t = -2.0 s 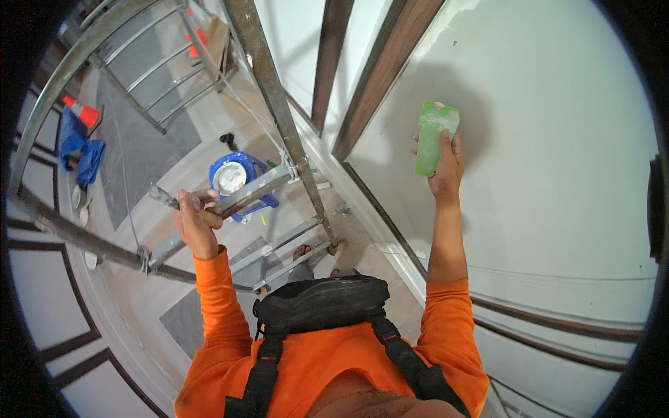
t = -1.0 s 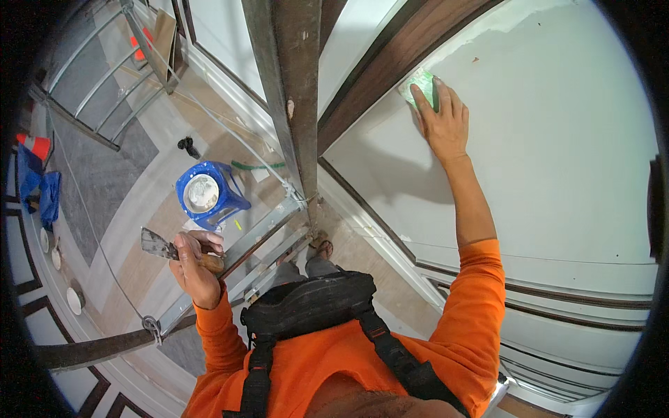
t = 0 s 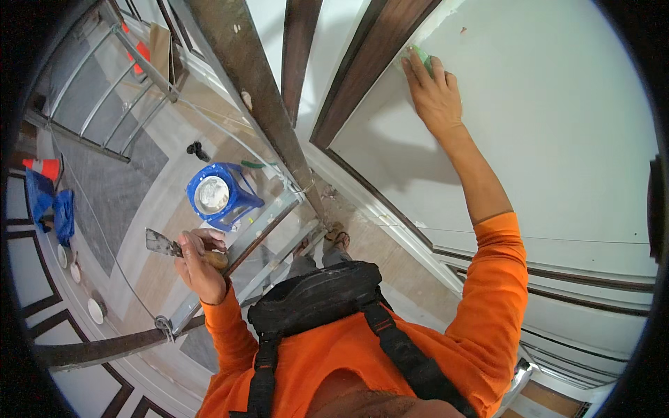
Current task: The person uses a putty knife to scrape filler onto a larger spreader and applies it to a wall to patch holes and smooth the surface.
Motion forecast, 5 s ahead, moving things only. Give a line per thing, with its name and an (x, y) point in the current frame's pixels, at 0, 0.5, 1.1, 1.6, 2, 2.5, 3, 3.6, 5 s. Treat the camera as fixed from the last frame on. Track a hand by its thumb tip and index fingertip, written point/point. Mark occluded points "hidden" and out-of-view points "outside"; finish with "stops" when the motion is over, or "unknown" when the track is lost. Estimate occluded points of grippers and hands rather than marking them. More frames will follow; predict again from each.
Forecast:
green plastic spreader: (420, 61) (410, 82) (419, 62) (414, 56) (415, 75) (414, 65) (396, 173) (381, 221) (375, 229)
metal putty knife with wooden handle: (182, 250) (184, 249) (182, 249) (183, 249) (182, 247) (183, 247) (248, 242) (329, 223) (326, 222)
left hand: (180, 237)/(204, 250) (182, 236)/(203, 250) (181, 234)/(204, 248) (181, 236)/(201, 251) (179, 235)/(201, 250) (180, 234)/(202, 249) (260, 245)/(270, 246) (335, 236)/(328, 219) (333, 233)/(329, 213)
right hand: (420, 81)/(409, 61) (415, 102)/(406, 83) (424, 78)/(415, 60) (411, 83)/(410, 67) (417, 92)/(409, 73) (416, 82)/(409, 65) (416, 161)/(396, 152) (405, 211)/(379, 202) (392, 223)/(368, 226)

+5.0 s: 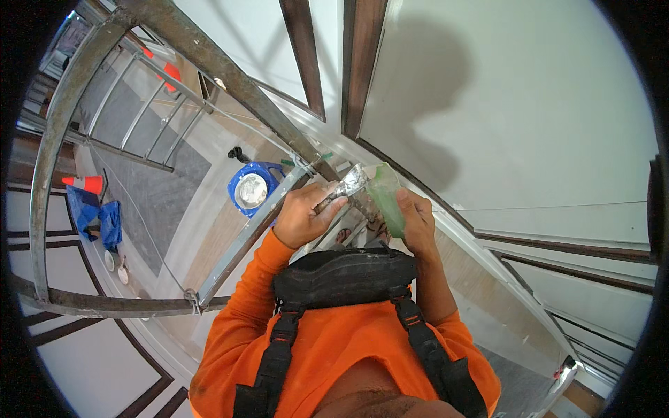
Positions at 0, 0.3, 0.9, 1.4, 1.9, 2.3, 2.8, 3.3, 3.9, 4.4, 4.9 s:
green plastic spreader: (387, 199) (388, 200) (387, 202) (379, 209) (377, 207) (385, 208) (393, 211) (418, 173) (403, 136) (416, 71) (402, 54)
metal putty knife with wooden handle: (337, 193) (337, 193) (338, 196) (342, 188) (344, 189) (343, 186) (346, 187) (304, 207) (228, 196) (232, 200) (233, 201)
left hand: (343, 203)/(340, 185) (342, 202)/(339, 186) (338, 206)/(341, 183) (342, 202)/(344, 178) (344, 198)/(344, 176) (344, 190)/(348, 178) (345, 192)/(353, 183) (309, 218)/(313, 211) (233, 204)/(236, 197) stops
right hand: (402, 191)/(382, 197) (404, 191)/(382, 198) (403, 190)/(384, 197) (390, 196)/(377, 201) (390, 198)/(377, 197) (396, 201)/(384, 198) (405, 204)/(390, 200) (441, 161)/(414, 157) (418, 121)/(398, 113) (429, 63)/(414, 57) (406, 72)/(397, 49)

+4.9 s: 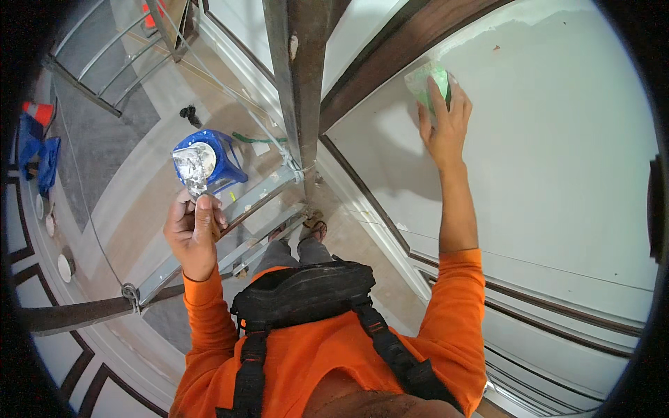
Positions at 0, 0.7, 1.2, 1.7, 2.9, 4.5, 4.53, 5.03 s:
green plastic spreader: (432, 86) (431, 80) (432, 79) (398, 146) (394, 207) (372, 218) (371, 220) (377, 225)
metal putty knife with wooden handle: (200, 190) (200, 191) (200, 189) (193, 192) (398, 21) (371, 59) (370, 60) (359, 77)
left hand: (204, 198)/(203, 186) (206, 199)/(203, 186) (207, 200)/(204, 186) (204, 200)/(201, 188) (423, 30)/(414, 32) (396, 62)/(390, 64) (396, 63)/(390, 64) (383, 75)/(377, 78)
right hand: (425, 102)/(431, 79) (431, 97)/(431, 77) (430, 98)/(431, 76) (406, 144)/(395, 140) (394, 214)/(392, 209) (371, 224)/(366, 224) (371, 224)/(366, 225) (376, 227)/(372, 228)

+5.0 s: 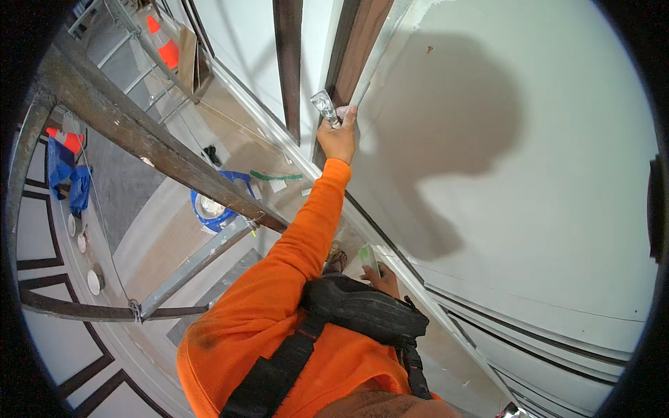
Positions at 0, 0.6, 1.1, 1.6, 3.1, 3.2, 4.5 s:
green plastic spreader: (370, 262) (379, 260) (383, 266) (383, 267) (386, 284) (386, 282) (361, 243)
metal putty knife with wooden handle: (330, 115) (312, 153) (314, 161) (314, 164) (311, 172) (313, 171) (354, 55)
left hand: (354, 109)/(350, 113) (332, 153)/(328, 153) (332, 155)/(327, 157) (331, 160)/(330, 159) (325, 169)/(326, 171) (328, 170)/(328, 172) (387, 62)/(379, 63)
right hand: (367, 265)/(367, 265) (377, 262)/(378, 263) (381, 268)/(380, 271) (381, 269)/(381, 271) (384, 281)/(385, 285) (384, 282)/(384, 287) (357, 249)/(362, 247)

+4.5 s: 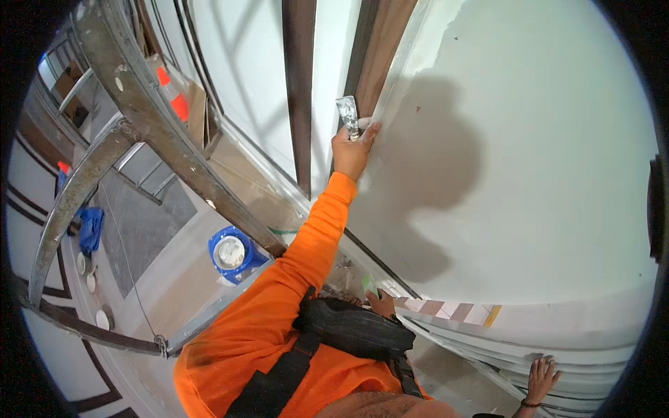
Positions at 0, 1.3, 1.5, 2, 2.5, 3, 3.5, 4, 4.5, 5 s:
green plastic spreader: (371, 286) (379, 275) (409, 237) (419, 140) (409, 135) (406, 142) (401, 152) (402, 157) (394, 164) (369, 217)
metal putty knife with wooden handle: (351, 123) (337, 83) (362, 190) (193, 287) (180, 288) (180, 289) (180, 290) (180, 288) (181, 289) (186, 287)
left hand: (378, 127)/(372, 128) (368, 81)/(367, 88) (383, 205)/(381, 212) (200, 281)/(214, 291) (183, 279)/(196, 287) (183, 282)/(197, 289) (185, 282)/(197, 290) (184, 282)/(198, 289) (186, 281)/(198, 289) (195, 282)/(204, 290)
right hand: (368, 292)/(372, 290) (376, 279)/(375, 275) (408, 242)/(408, 235) (420, 152)/(424, 135) (414, 146)/(415, 129) (407, 152)/(410, 138) (403, 162)/(405, 148) (402, 167)/(404, 155) (397, 173)/(398, 160) (371, 229)/(376, 220)

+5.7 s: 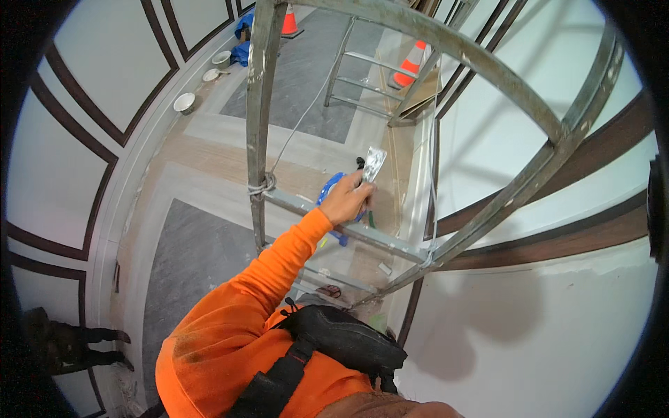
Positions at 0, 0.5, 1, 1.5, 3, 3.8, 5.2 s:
green plastic spreader: (414, 305) (363, 307) (292, 267) (193, 196) (209, 94) (244, 70) (294, 104)
metal putty knife with wooden handle: (367, 177) (355, 194) (239, 249) (170, 196) (192, 88) (237, 64) (293, 87)
left hand: (372, 186)/(373, 189) (364, 200)/(366, 205) (235, 253)/(241, 258) (168, 195)/(170, 201) (189, 90)/(188, 95) (233, 64)/(229, 69) (290, 84)/(284, 91)
right hand: (375, 327)/(379, 322) (364, 311)/(361, 302) (292, 273)/(291, 260) (189, 198)/(194, 193) (205, 95)/(208, 97) (239, 70)/(243, 72) (288, 102)/(294, 105)

